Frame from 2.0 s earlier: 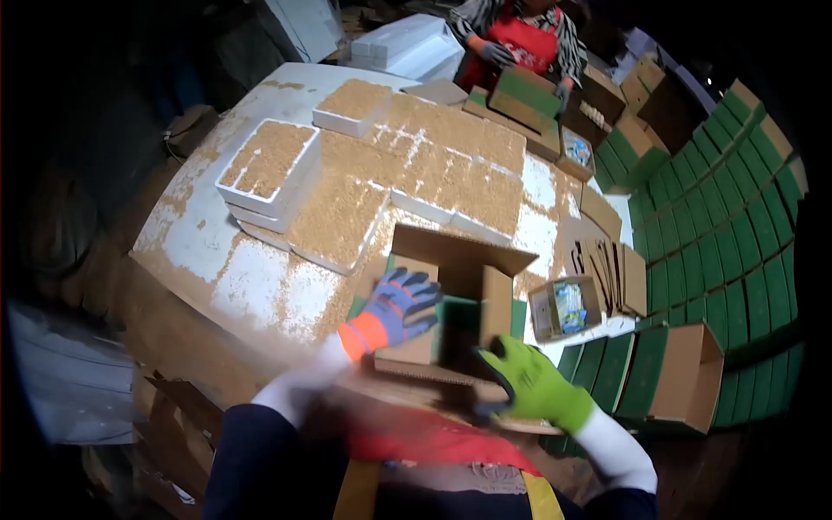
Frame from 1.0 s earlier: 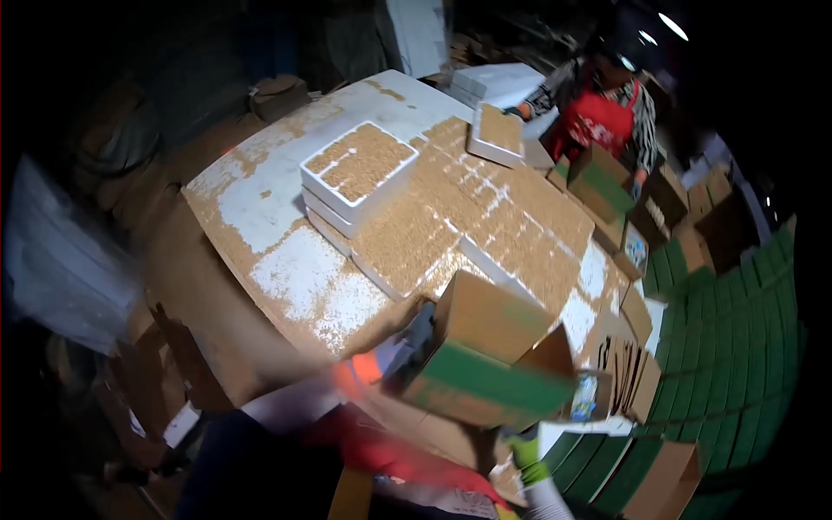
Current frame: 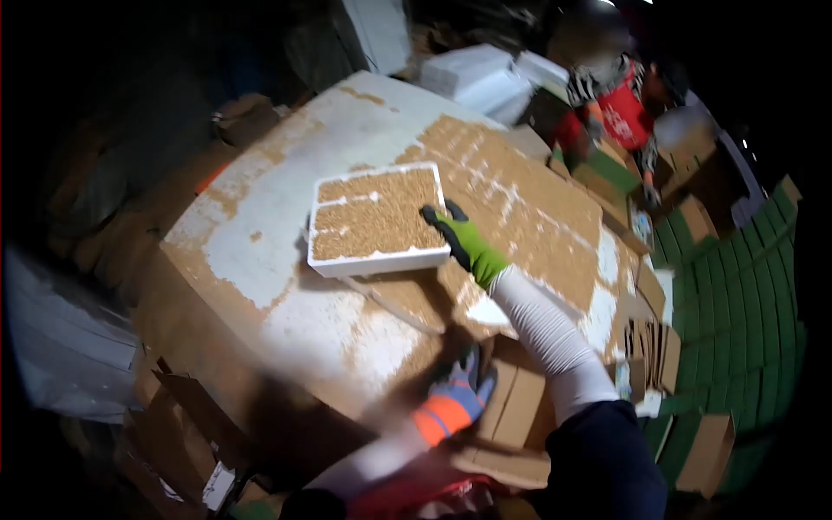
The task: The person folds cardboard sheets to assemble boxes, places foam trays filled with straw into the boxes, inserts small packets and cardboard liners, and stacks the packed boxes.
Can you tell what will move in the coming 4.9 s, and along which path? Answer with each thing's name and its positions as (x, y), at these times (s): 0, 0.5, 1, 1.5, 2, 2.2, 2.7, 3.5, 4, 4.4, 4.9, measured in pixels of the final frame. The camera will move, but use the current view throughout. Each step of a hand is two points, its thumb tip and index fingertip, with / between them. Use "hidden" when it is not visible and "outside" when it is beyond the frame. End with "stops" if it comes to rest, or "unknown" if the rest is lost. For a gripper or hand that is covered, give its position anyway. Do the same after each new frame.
green cardboard box: (514, 409) (470, 385) (518, 407) (527, 408) (524, 402) (520, 403) (514, 401) (490, 408) (535, 408) (515, 403) (533, 411)
foam tray filled with straw: (377, 218) (557, 403) (507, 398) stops
small printed packet: hidden hidden hidden hidden hidden (612, 378) (496, 406) (490, 395) stops
bundle of cardboard liners: (660, 356) (660, 356) (660, 356) (660, 356) (660, 356) (660, 356) (660, 356) (661, 341) (623, 322) (626, 305) (544, 307)
left hand: (493, 377)/(472, 345) (470, 369)/(468, 347) (466, 369)/(463, 358) (459, 369)/(456, 361) (453, 369)/(446, 363) (448, 372)/(445, 358) (446, 372)/(442, 361) (390, 382)/(379, 370) (459, 374)/(448, 370) (440, 385)/(435, 372) (478, 357)/(473, 330)
right hand: (425, 211)/(439, 201) (601, 426)/(608, 404) (544, 417)/(557, 404) (632, 372)/(643, 365) (623, 377)/(629, 375) (618, 377)/(622, 378) (556, 416)/(565, 387) (645, 357)/(664, 350) (635, 330)/(646, 333) (630, 309)/(640, 312) (555, 324)/(564, 293)

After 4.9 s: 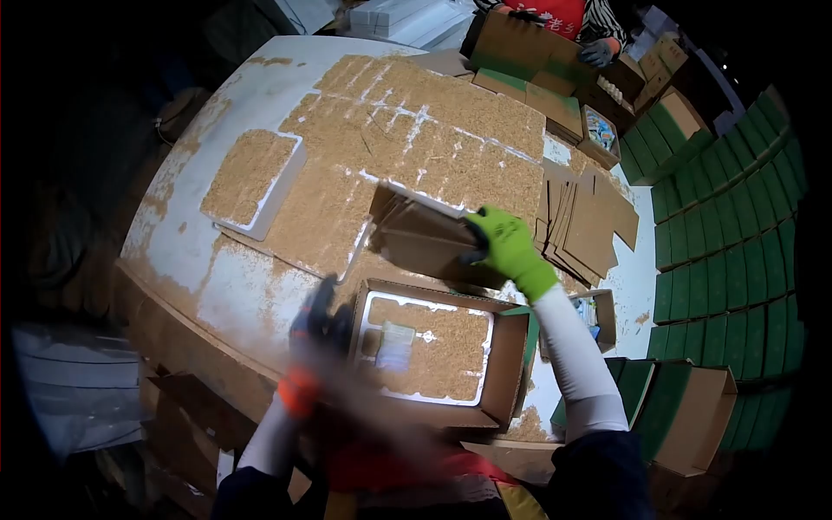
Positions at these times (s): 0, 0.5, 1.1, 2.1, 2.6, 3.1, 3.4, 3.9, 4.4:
green cardboard box: (435, 357) (435, 357) (435, 357) (418, 345) (497, 391) (734, 393) (713, 419) (717, 411) (717, 411)
bundle of cardboard liners: (432, 238) (485, 313) stops
cardboard liner sheet: hidden (457, 230) (489, 341) (417, 347) (502, 400) (754, 416) (731, 431) stops
green cardboard box: (528, 351) (528, 351) (528, 351) (528, 351) (528, 351) (528, 351) (528, 351) (528, 351) (447, 367)
left hand: (342, 308)/(332, 278) (416, 217)/(406, 207) (365, 366)/(377, 356) (381, 348)/(355, 309) (423, 395)/(432, 381) (712, 394)/(705, 396) (727, 414)/(693, 383) (400, 327)/(377, 301) (343, 409)/(347, 358)
right hand: (466, 257)/(470, 216) (565, 312)/(580, 288) (606, 320)/(611, 309) (457, 377)/(495, 352) (543, 426)/(557, 397) (710, 465)/(711, 446) (686, 456)/(690, 442) (618, 460)/(631, 452) (509, 420)/(536, 403)

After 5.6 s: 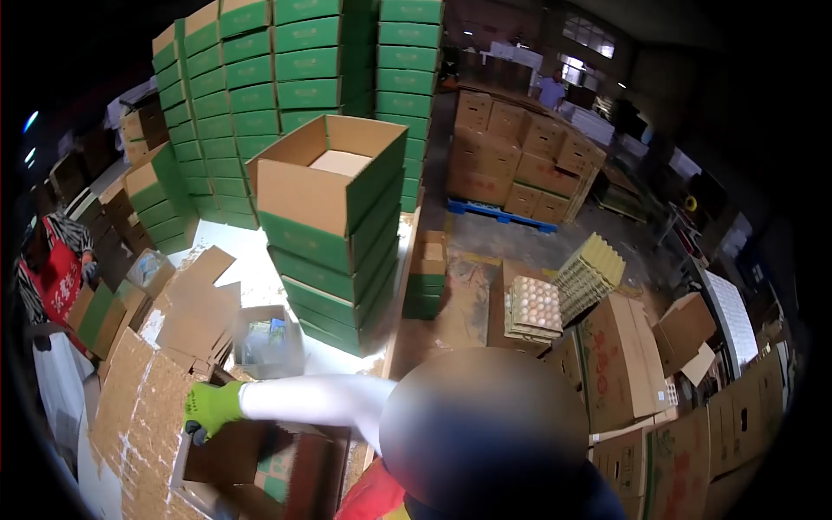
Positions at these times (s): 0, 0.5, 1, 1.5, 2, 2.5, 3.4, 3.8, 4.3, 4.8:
green cardboard box: (254, 465) (256, 439) (275, 457) (265, 444) (294, 473) (281, 471) (281, 468) (281, 465) (291, 487) (273, 512)
foam tray filled with straw: outside outside outside outside outside outside hidden hidden (237, 459) (256, 474)
left hand: (281, 503)/(256, 485) (259, 476)/(247, 461) (239, 474)/(205, 475) (249, 482)/(205, 475) (258, 500)/(219, 492) outside (212, 488)/(180, 483) (222, 495)/(187, 490) (214, 513)/(221, 492) (269, 518)/(242, 510)
right hand: (207, 445)/(202, 427) (298, 469)/(275, 448) (219, 419)/(198, 384) (254, 381)/(271, 401) (351, 432)/(322, 418) (273, 433)/(245, 402) (272, 427)/(249, 397) (263, 425)/(242, 404) (248, 395)/(238, 387) (280, 433)/(263, 410)

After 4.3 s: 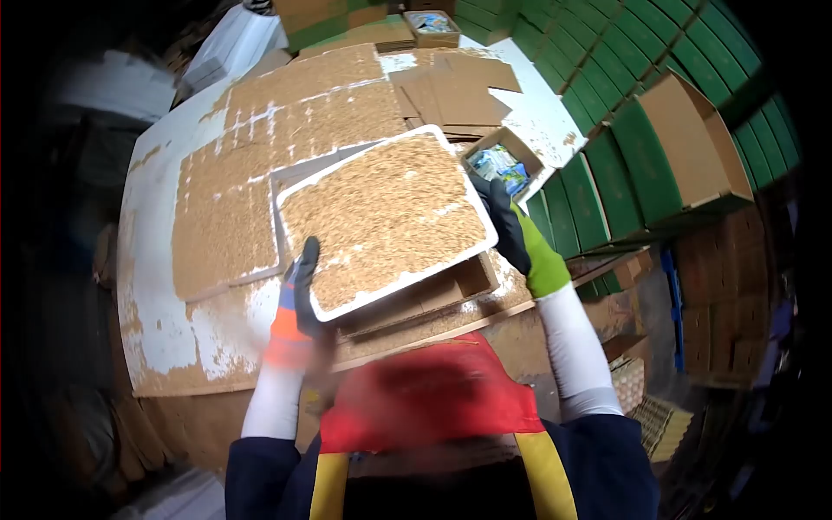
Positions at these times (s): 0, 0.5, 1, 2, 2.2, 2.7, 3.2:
green cardboard box: (416, 299) (342, 283) (397, 273) (401, 270) (401, 270) (401, 270) (393, 272)
foam tray filled with straw: (386, 222) (393, 256) (392, 272) (401, 268) (401, 268) hidden hidden
small printed packet: hidden hidden hidden (502, 159) (459, 180) hidden hidden
cardboard liner sheet: (331, 190) (331, 190) (331, 190) (328, 157) (349, 161) (397, 270) (394, 274)
left hand: (312, 242)/(340, 231) (336, 286)/(323, 256) (319, 288)/(300, 254) (305, 193)/(306, 171) (313, 207)/(324, 170) (396, 318)/(408, 288) (362, 286)/(326, 269)
right hand: (482, 197)/(470, 179) (475, 256)/(476, 221) (441, 269)/(461, 264) (499, 158)/(508, 152) (468, 202)/(465, 181) (507, 224)/(506, 210) (429, 261)/(455, 227)

